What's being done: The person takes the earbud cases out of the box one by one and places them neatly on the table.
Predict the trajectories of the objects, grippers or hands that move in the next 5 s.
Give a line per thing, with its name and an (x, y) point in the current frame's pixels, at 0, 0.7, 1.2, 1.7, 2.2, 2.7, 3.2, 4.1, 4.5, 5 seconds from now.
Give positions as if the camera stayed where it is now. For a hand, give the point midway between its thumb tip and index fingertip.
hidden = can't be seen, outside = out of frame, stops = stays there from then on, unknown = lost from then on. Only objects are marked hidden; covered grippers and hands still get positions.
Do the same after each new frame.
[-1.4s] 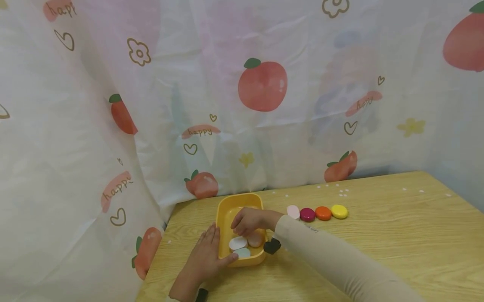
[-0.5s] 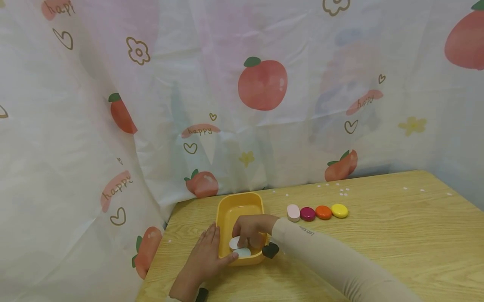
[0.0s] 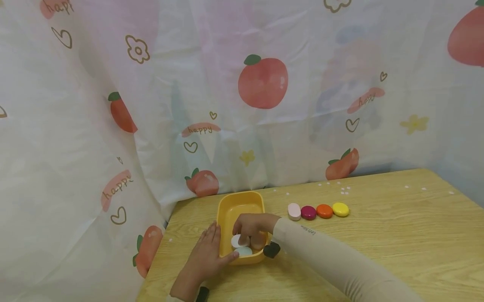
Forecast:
white oval earbud case: (239, 241) (239, 239) (239, 236) (242, 230) (246, 223) (251, 219) (261, 215) (282, 219) (288, 224) (296, 229)
right hand: (246, 239) (246, 236) (246, 233) (249, 228) (253, 223) (258, 217) (268, 213) (289, 217) (296, 221) (302, 226)

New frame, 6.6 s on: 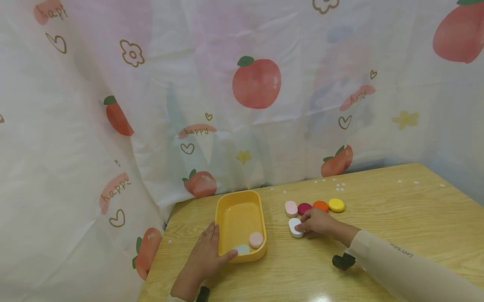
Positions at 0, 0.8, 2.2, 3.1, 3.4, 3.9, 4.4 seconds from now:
right hand: (306, 227) (307, 223) (268, 215) (246, 228) (244, 230) (243, 231) (243, 234)

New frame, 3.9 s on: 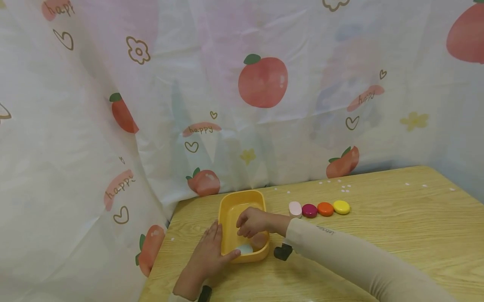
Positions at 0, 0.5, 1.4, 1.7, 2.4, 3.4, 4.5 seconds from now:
light blue earbud case: (244, 249) (244, 249) (244, 249) (244, 249) (246, 249) (246, 249) (241, 239)
right hand: (247, 231) (246, 235) (245, 242) (247, 246) (248, 248) (247, 248) (248, 235)

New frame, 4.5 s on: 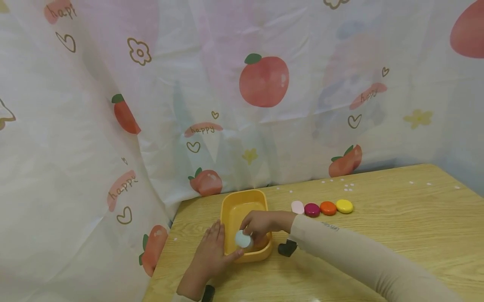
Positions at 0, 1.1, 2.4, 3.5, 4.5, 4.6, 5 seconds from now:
light blue earbud case: (244, 239) (255, 226) (280, 217) (299, 217) (312, 221) (313, 221) (317, 224)
right hand: (251, 234) (264, 220) (288, 212) (307, 211) (320, 215) (322, 215) (325, 217)

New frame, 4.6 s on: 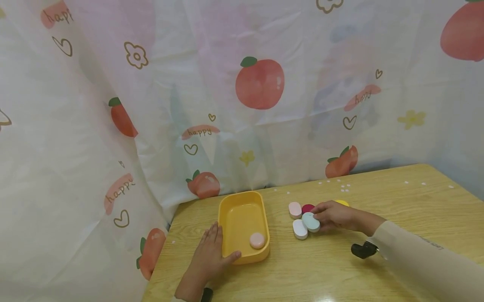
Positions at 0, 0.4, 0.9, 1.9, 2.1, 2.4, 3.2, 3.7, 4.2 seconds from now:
right hand: (318, 215) (322, 218) (324, 220) (323, 223) (323, 223) (324, 222) (307, 211) (292, 212) (281, 209)

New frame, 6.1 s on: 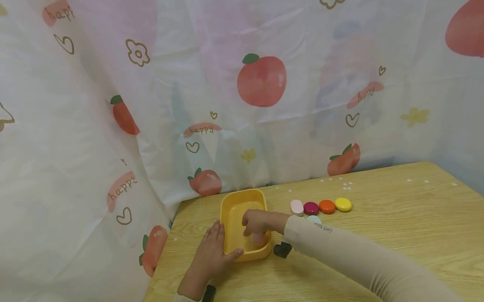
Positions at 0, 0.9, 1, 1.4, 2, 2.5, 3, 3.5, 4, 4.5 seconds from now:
round peach-pink earbud case: (258, 238) (251, 245) (250, 245) (249, 245) (243, 243) (241, 237) (243, 225) (254, 219) (268, 213) (280, 207)
right hand: (253, 231) (255, 243) (255, 243) (257, 246) (248, 240) (246, 233) (249, 221) (261, 214) (275, 208) (287, 203)

